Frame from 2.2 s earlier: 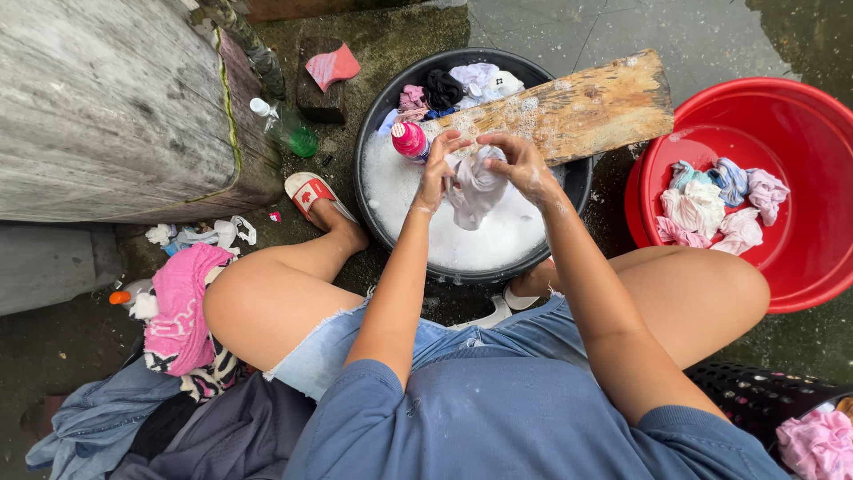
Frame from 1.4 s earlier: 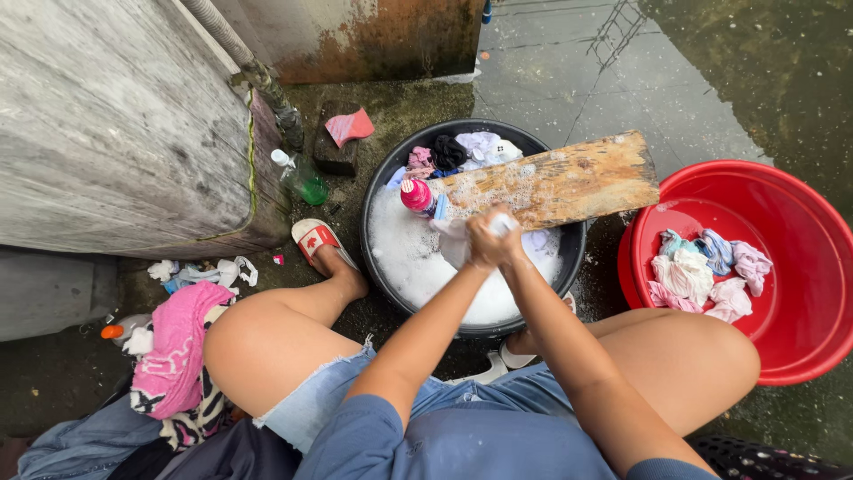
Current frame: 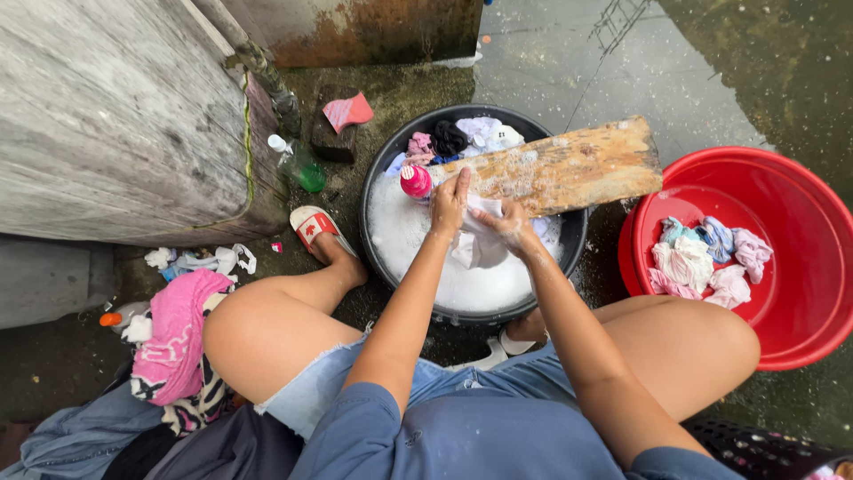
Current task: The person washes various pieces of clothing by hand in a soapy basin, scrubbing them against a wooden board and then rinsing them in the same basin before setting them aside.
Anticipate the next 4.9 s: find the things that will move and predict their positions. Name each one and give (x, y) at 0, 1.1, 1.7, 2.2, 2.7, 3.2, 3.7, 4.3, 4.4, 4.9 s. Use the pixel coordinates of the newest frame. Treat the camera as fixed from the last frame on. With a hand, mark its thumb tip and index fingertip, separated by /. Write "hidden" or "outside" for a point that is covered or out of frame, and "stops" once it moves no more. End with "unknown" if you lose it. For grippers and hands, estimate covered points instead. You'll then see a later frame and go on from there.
small pale lilac-white undergarment: (481, 227) (476, 216) (489, 250) (476, 209) (484, 211) (477, 214) (484, 221) (492, 219) (498, 220) (483, 218)
left hand: (467, 173)/(466, 192) (480, 190)/(478, 193) (506, 216)/(503, 215) (497, 196)/(487, 185) (494, 197)/(480, 187) (504, 191)/(501, 199) (481, 197)/(471, 201) (497, 208)/(484, 189) (500, 215)/(490, 201) (497, 183)/(495, 199)
right hand: (489, 197)/(484, 204) (488, 199)/(479, 196) (468, 197)/(469, 201) (515, 153)/(500, 167) (515, 157)/(495, 161) (502, 187)/(489, 195) (492, 181)/(493, 183) (491, 185)/(498, 174) (500, 178)/(508, 169) (514, 191)/(497, 195)

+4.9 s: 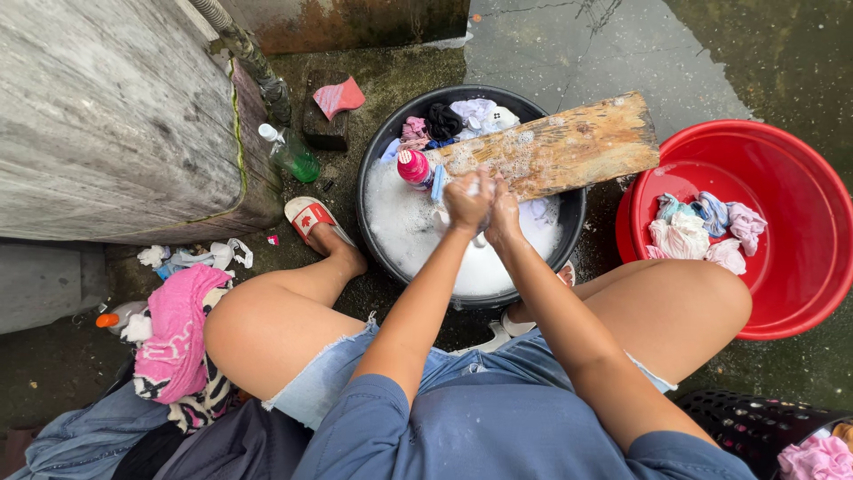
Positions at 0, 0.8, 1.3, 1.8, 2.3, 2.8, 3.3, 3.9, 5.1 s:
small pale lilac-white undergarment: (480, 207) (474, 209) (511, 168) (477, 193) (481, 191) (474, 177) (471, 193) (482, 189) (476, 187)
left hand: (493, 171)/(491, 187) (447, 154)/(453, 171) (470, 192)/(479, 179) (491, 178)/(483, 175) (453, 174)/(460, 176) (474, 168)/(470, 151) (441, 162)/(454, 153) (475, 205)/(470, 182) (469, 173)/(477, 164)
right hand: (510, 179)/(493, 183) (508, 157)/(512, 185) (541, 141)/(525, 131) (500, 176)/(484, 181) (507, 163)/(490, 153) (492, 189)/(492, 186) (537, 168)/(478, 171) (536, 163)/(507, 165) (482, 206)/(487, 171)

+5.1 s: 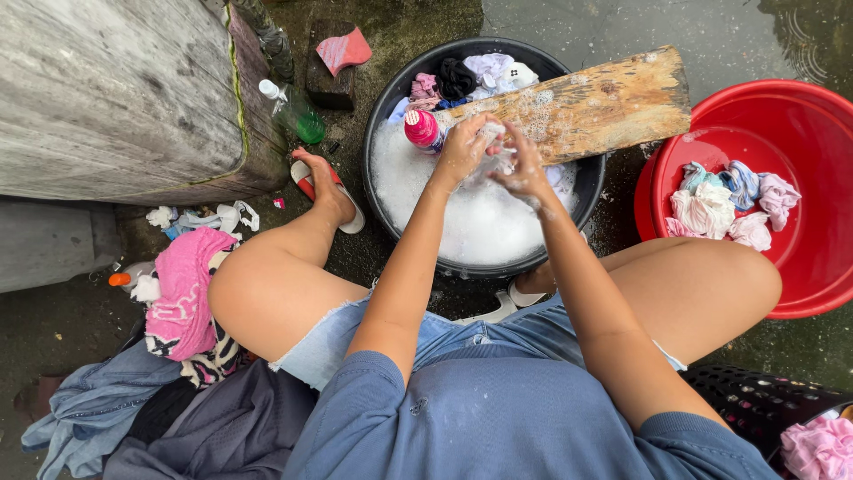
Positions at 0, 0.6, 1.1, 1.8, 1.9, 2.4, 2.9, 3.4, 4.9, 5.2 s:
small pale lilac-white undergarment: (494, 149) (500, 167) (498, 179) (474, 214) (477, 209) (489, 190) (506, 151) (484, 190) (473, 134) (477, 134)
left hand: (487, 133)/(496, 124) (510, 170)/(499, 151) (483, 159)/(478, 162) (464, 198)/(458, 206) (472, 190)/(470, 195) (490, 175)/(491, 173) (514, 146)/(500, 132) (487, 207)/(484, 206) (498, 140)/(504, 133) (498, 147)/(489, 144)
right hand: (500, 170)/(508, 132) (530, 136)/(509, 140) (495, 153)/(481, 159) (489, 222)/(485, 199) (489, 217)/(486, 201) (494, 209)/(495, 198) (503, 132)/(500, 139) (489, 182)/(488, 177) (458, 142)/(456, 130) (462, 135)/(479, 114)

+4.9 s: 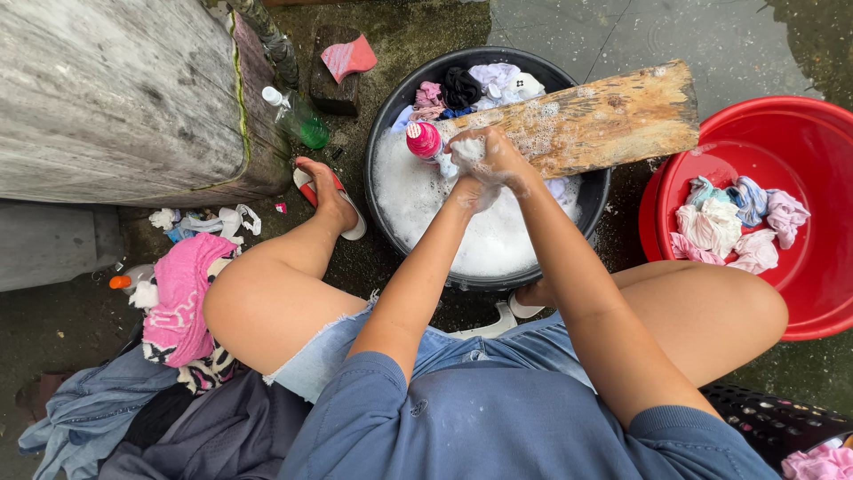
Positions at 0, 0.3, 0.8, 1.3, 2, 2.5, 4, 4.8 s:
small pale lilac-white undergarment: (468, 157) (473, 157) (481, 180) (497, 178) (503, 155) (514, 170) (503, 172) (506, 179)
left hand: (494, 162)/(500, 154) (495, 169)/(485, 165) (488, 190)/(479, 167) (491, 164)/(483, 161) (435, 151)/(434, 153) (494, 186)/(485, 176) (489, 177)/(502, 167) (448, 170)/(441, 136)
right hand: (452, 168)/(450, 155) (457, 159)/(474, 138) (495, 149)/(489, 158) (483, 200)/(490, 161) (568, 141)/(560, 136) (538, 154)/(539, 117) (525, 161)/(521, 128) (532, 150)/(525, 157)

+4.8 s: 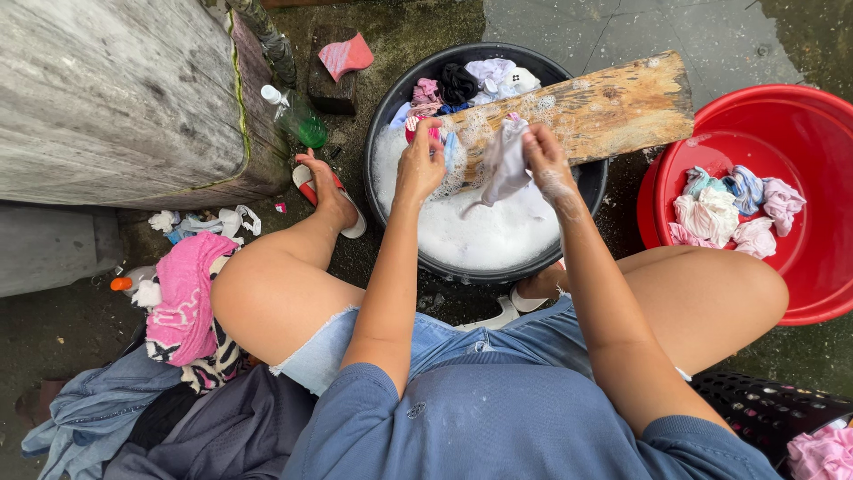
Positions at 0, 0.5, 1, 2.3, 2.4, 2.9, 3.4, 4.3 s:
small pale lilac-white undergarment: (507, 163) (503, 184) (507, 179) (489, 212) (482, 210) (494, 156) (505, 173) (499, 163)
left hand: (448, 155)/(442, 121) (448, 159)/(446, 174) (503, 153)/(506, 152) (476, 201)/(471, 190) (471, 219)/(470, 211) (466, 130)/(460, 139) (513, 168)/(513, 158) (486, 156)/(488, 147)
right hand: (531, 133)/(525, 140) (560, 141)/(558, 150) (507, 144)/(508, 148) (496, 202)/(497, 178) (485, 217)/(490, 183) (493, 159)/(502, 146) (523, 143)/(503, 149) (513, 149)/(506, 149)

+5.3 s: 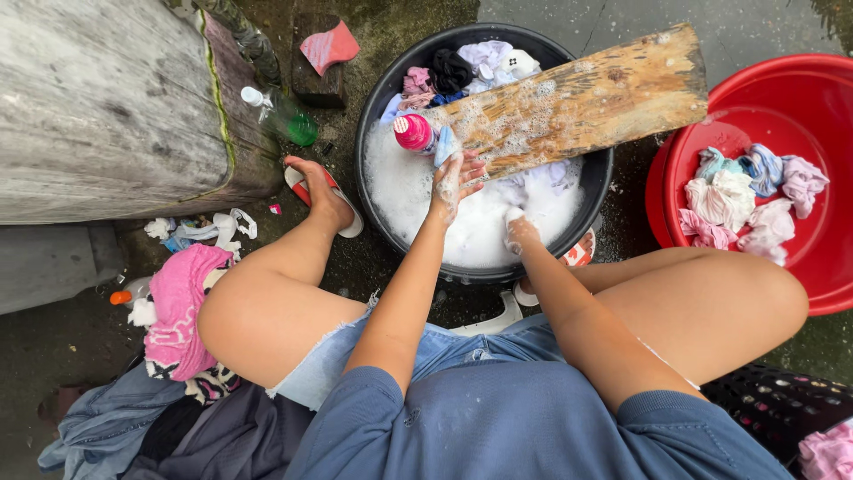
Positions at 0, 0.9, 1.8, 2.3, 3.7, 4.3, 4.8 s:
larger white garment: hidden (483, 198) (498, 154) (482, 162) (495, 155) (524, 142) (495, 163)
left hand: (459, 152)/(475, 152) (467, 210)/(472, 187) (475, 172)/(458, 147) (475, 164)/(467, 141) (470, 148)/(463, 121) (498, 181)/(487, 148) (437, 158)/(451, 152)
right hand: (500, 225)/(508, 221) (486, 196)/(483, 191) (519, 150)/(523, 117) (485, 194)/(482, 178) (512, 149)/(500, 127) (602, 120)/(565, 90) (522, 128)/(527, 131)

